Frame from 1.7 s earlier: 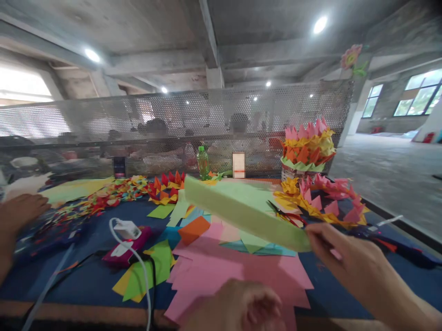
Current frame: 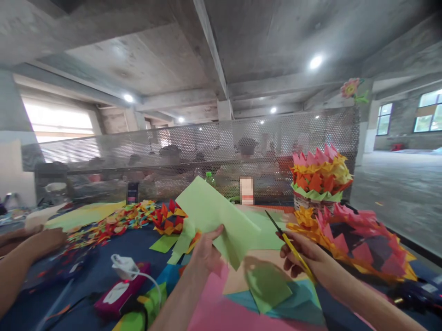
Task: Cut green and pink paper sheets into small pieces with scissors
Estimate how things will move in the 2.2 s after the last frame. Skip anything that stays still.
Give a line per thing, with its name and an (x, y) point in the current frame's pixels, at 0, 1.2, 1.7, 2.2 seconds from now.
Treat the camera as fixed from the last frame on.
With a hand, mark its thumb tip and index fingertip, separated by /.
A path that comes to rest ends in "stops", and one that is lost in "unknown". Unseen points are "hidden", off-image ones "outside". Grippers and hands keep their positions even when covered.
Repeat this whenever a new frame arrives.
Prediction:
scissors with red and yellow handles: (289, 246) hidden (289, 281) (288, 280)

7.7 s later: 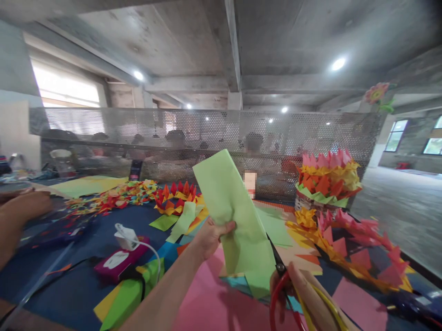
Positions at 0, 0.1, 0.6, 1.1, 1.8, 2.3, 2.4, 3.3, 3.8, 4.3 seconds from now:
light green paper sheet: (233, 215) (233, 215) (233, 216) (236, 218) (235, 217) (236, 219) (236, 218) (241, 224) stops
left hand: (237, 224)/(237, 216) (238, 224)/(237, 216) (235, 222)/(235, 215) (237, 225)/(237, 217) (237, 226)/(238, 217) (238, 226)/(239, 219) (239, 227)/(239, 219) (245, 232)/(245, 221) (244, 231)/(244, 222) (247, 235)/(247, 225)
right hand: (281, 282)/(270, 271) (280, 283)/(269, 270) (278, 285)/(265, 271) (282, 269)/(276, 261) (289, 277)/(274, 250) (289, 268)/(271, 255) (291, 269)/(271, 254) (293, 269)/(277, 245) (292, 270)/(276, 242) (290, 264)/(277, 239)

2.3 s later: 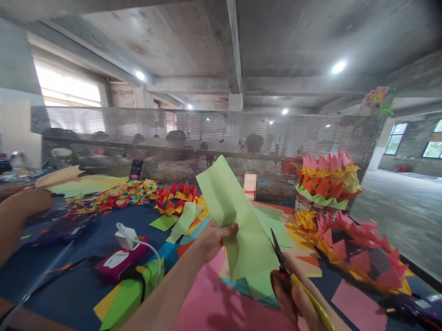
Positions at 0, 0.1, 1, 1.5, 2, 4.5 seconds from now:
left hand: (239, 227)/(239, 220) (239, 228)/(239, 219) (246, 232)/(245, 222) (245, 232)/(245, 223) (247, 236)/(247, 226) (242, 233)/(242, 223)
right hand: (290, 269)/(271, 257) (291, 270)/(271, 255) (293, 270)/(277, 247) (293, 271)/(276, 244) (290, 266)/(277, 240) unknown

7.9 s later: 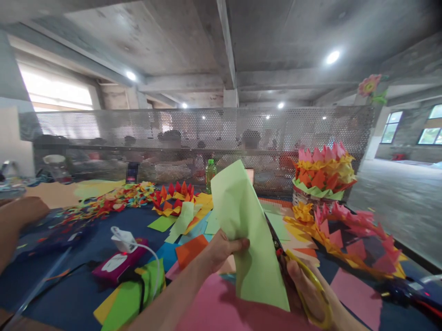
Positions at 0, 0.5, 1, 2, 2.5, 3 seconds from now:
light green paper sheet: (250, 236) (252, 239) (255, 242) (257, 246) stops
left hand: (252, 245)/(253, 233) (253, 247)/(255, 235) (256, 249)/(257, 238) (260, 254)/(261, 242) (261, 255)/(262, 243) (262, 257)/(263, 244)

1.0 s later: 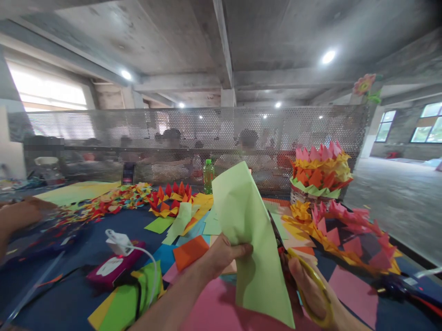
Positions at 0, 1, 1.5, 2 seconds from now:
left hand: (254, 249)/(255, 238) (258, 254)/(259, 241) (259, 255)/(260, 243) (260, 257)/(261, 243)

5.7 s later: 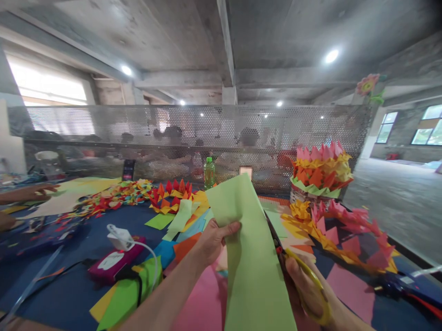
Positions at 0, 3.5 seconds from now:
left hand: (240, 225)/(241, 215) (248, 235)/(248, 222)

